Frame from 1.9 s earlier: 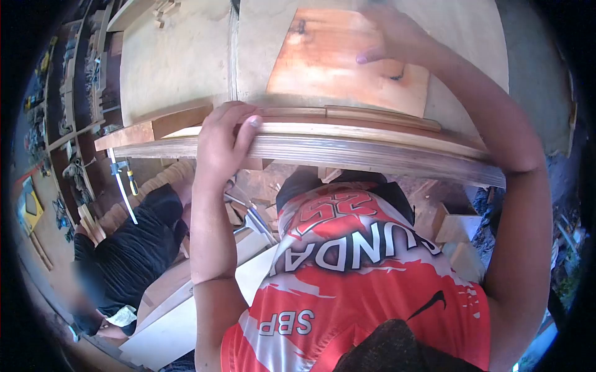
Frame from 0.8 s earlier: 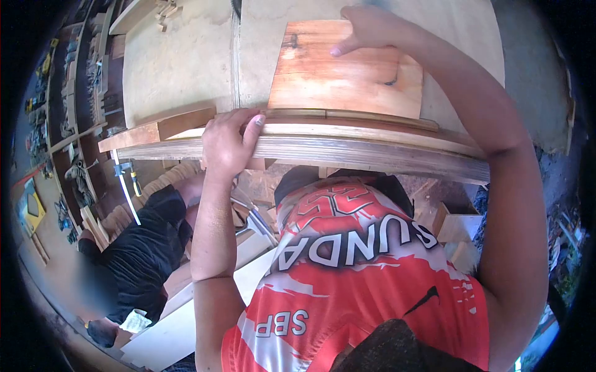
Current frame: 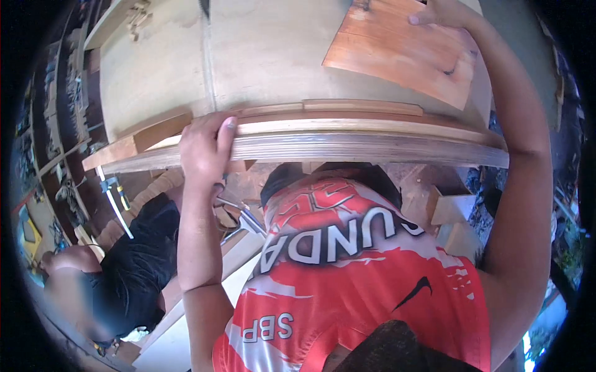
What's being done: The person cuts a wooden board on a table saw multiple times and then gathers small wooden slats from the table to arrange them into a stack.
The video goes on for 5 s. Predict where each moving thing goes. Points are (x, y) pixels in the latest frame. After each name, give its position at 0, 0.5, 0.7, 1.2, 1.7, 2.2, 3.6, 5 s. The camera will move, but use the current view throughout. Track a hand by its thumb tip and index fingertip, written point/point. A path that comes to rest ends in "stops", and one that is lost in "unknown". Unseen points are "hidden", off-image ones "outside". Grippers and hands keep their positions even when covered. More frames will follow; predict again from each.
orange-brown wooden board: (402, 48) (379, 58) (377, 58) (376, 58) (378, 58) (375, 56) (367, 55) (348, 56)
long thin wooden strips: (321, 106) (321, 106) (321, 106) (322, 107) (323, 107) (323, 106) (322, 106) (296, 106)
left hand: (232, 116)/(232, 115) (232, 115)/(228, 116) (232, 116)/(229, 114) (266, 114)/(258, 117) (268, 113)/(258, 116) (267, 116)/(260, 112) (270, 118)/(261, 112) (269, 115)/(258, 107)
right hand: (412, 25)/(415, 12) (380, 34)/(392, 18) (372, 29)/(384, 11) (364, 26)/(382, 11) (365, 32)/(382, 16) (358, 26)/(376, 7) (344, 24)/(367, 11) (374, 31)/(394, 9)

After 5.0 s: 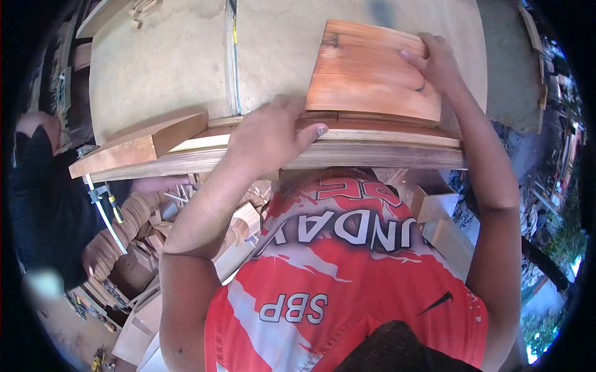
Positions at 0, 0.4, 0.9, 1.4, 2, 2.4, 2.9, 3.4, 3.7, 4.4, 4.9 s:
orange-brown wooden board: (374, 71) (371, 71) (372, 69) (371, 68) (375, 66) (377, 62) (381, 38) (376, 49) (374, 50) (375, 58) (380, 57)
plywood crosscut sled: (270, 65) (270, 65) (270, 65) (261, 34) (248, 42) (246, 42) (262, 40) (258, 23) (268, 9) (279, 21) (300, 25)
left hand: (320, 125)/(298, 114) (321, 126)/(298, 114) (324, 126)/(296, 114) (296, 127)/(270, 116) (330, 138)/(317, 142) (326, 135)/(312, 146) (312, 147)/(302, 148) (215, 134)/(216, 127) (211, 133)/(212, 124) (339, 177)/(334, 179) (354, 104)/(346, 108)
right hand: (403, 52)/(419, 33) (400, 51)/(416, 30) (392, 52)/(408, 27) (388, 50)/(400, 23) (388, 58)/(403, 26) (393, 52)/(407, 24) (387, 41)/(402, 11) (391, 51)/(405, 16) (391, 54)/(409, 17) (392, 60)/(405, 19) (393, 60)/(404, 15)

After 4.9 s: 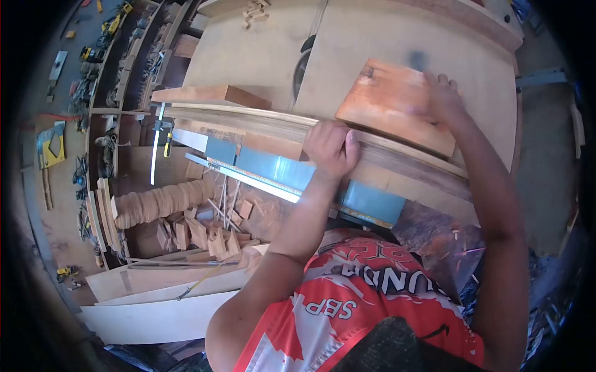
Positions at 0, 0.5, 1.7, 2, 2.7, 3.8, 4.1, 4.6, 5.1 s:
orange-brown wooden board: (397, 104) (405, 62) (398, 114) (397, 116) (398, 103) stops
plywood crosscut sled: (331, 70) (332, 35) (313, 71) stops
bunch of small wooden slats: (256, 11) (256, 11) (256, 11) (256, 11) (256, 11) (256, 11) (256, 11) (244, 21) (242, 27)
left hand: (351, 127)/(347, 132) (371, 70)/(364, 76) (268, 161)/(276, 157) (251, 168)/(257, 164) (177, 90)/(187, 92) (179, 90)/(184, 93) (195, 78)/(193, 81) (242, 39)/(247, 30) (242, 28)/(245, 22)
right hand: (412, 110)/(426, 71) (418, 67)/(427, 36) (417, 124)/(426, 85) (416, 118)/(421, 83) (267, 116)/(272, 115) (248, 81)/(256, 66) (318, 141)/(321, 119) (339, 123)/(345, 111) (342, 116)/(347, 112)

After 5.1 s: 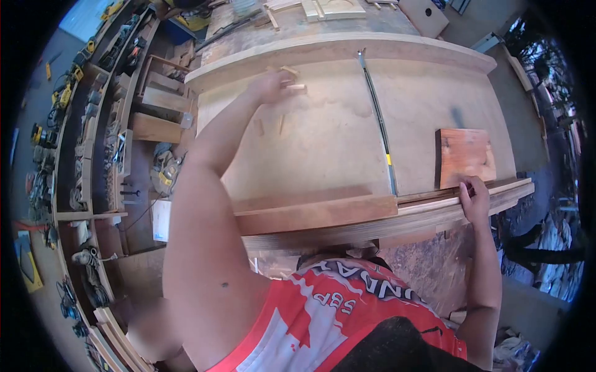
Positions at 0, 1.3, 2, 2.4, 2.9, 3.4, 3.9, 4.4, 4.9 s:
orange-brown wooden board: (466, 157) (466, 157) (466, 157) (466, 157) (466, 157) (466, 157) (443, 142) stops
plywood crosscut sled: (363, 135) (363, 135) (402, 139) (396, 143) (395, 139) (390, 135) stops
long thin wooden strips: (433, 195) (433, 195) (433, 195) (433, 195) (433, 195) (425, 179) (417, 183) (420, 182) hidden
bunch of small wooden slats: (284, 88) (281, 105) (291, 100) stops
left hand: (291, 90)/(290, 82) (284, 76)/(289, 68) (402, 179)/(396, 160) (384, 159)/(381, 158) (408, 163)/(402, 158) (441, 173)/(421, 174) (442, 190)/(419, 172) (448, 186)/(418, 170) (453, 213)/(449, 209)
right hand: (463, 182)/(465, 178) (463, 180)/(465, 179) (500, 159)/(501, 156) (496, 159)/(496, 163) (498, 171)/(487, 165) (492, 151)/(487, 136) (463, 135)/(456, 107) stops

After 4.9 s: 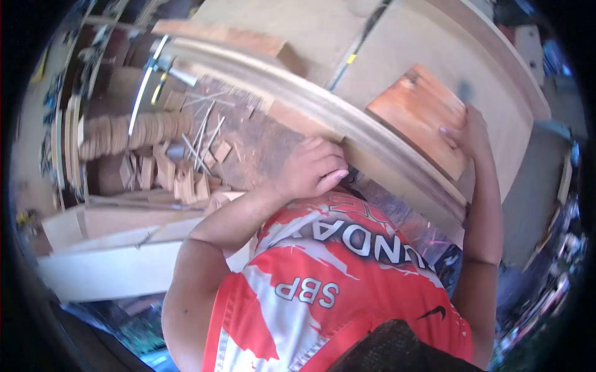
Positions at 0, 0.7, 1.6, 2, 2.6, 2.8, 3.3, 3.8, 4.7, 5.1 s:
orange-brown wooden board: (421, 117) (430, 112) (436, 120) (436, 126) (440, 126) (441, 118) (453, 99) (392, 185) stops
plywood crosscut sled: (363, 65) (363, 65) (407, 63) (406, 69) (398, 60) (394, 52) (405, 38) (360, 87) (339, 98) (339, 98)
left hand: (343, 167)/(342, 159) (288, 98)/(291, 95) (424, 155)/(419, 154) (424, 153)/(419, 152) (424, 161)/(418, 157) (427, 162)/(419, 155) (434, 152)/(423, 139) (330, 262)/(324, 254) (185, 132)/(189, 133) (163, 60)/(171, 57)
right hand: (446, 130)/(463, 102) (446, 120)/(464, 97) (442, 125)/(467, 101) (443, 128)/(469, 102) (446, 127)/(475, 103) (448, 123)/(476, 100) (457, 110)/(482, 90) (406, 184)/(442, 156) (345, 206)/(353, 188) (275, 134)/(283, 130)

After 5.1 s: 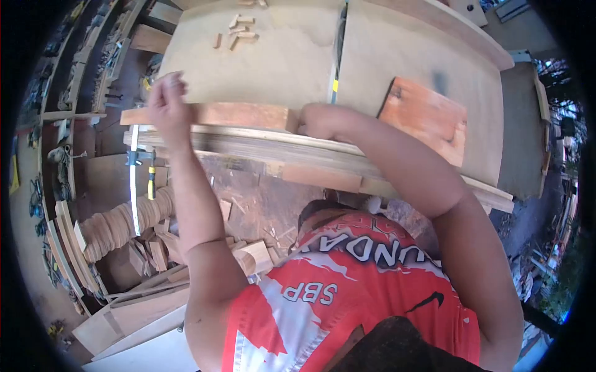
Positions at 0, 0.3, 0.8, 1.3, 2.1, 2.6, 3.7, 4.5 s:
orange-brown wooden board: (425, 117) (425, 117) (425, 117) (421, 120) (433, 106) stops
long thin wooden strips: hidden hidden hidden (376, 144) (362, 148) (362, 148) (350, 144) (377, 151)
left hand: (174, 77)/(179, 75) (188, 66)/(190, 68) (189, 66)/(191, 72) (192, 68)/(195, 70) (202, 67)/(200, 74) (202, 66)/(201, 75) (203, 64)/(203, 72) (190, 72)/(193, 77)
right hand: (307, 130)/(310, 127) (306, 133)/(312, 126) (287, 49)/(294, 49) (452, 107)/(454, 97) (353, 135)/(353, 135) (354, 134)/(356, 133) (333, 130)/(333, 133) (461, 124)/(464, 126)

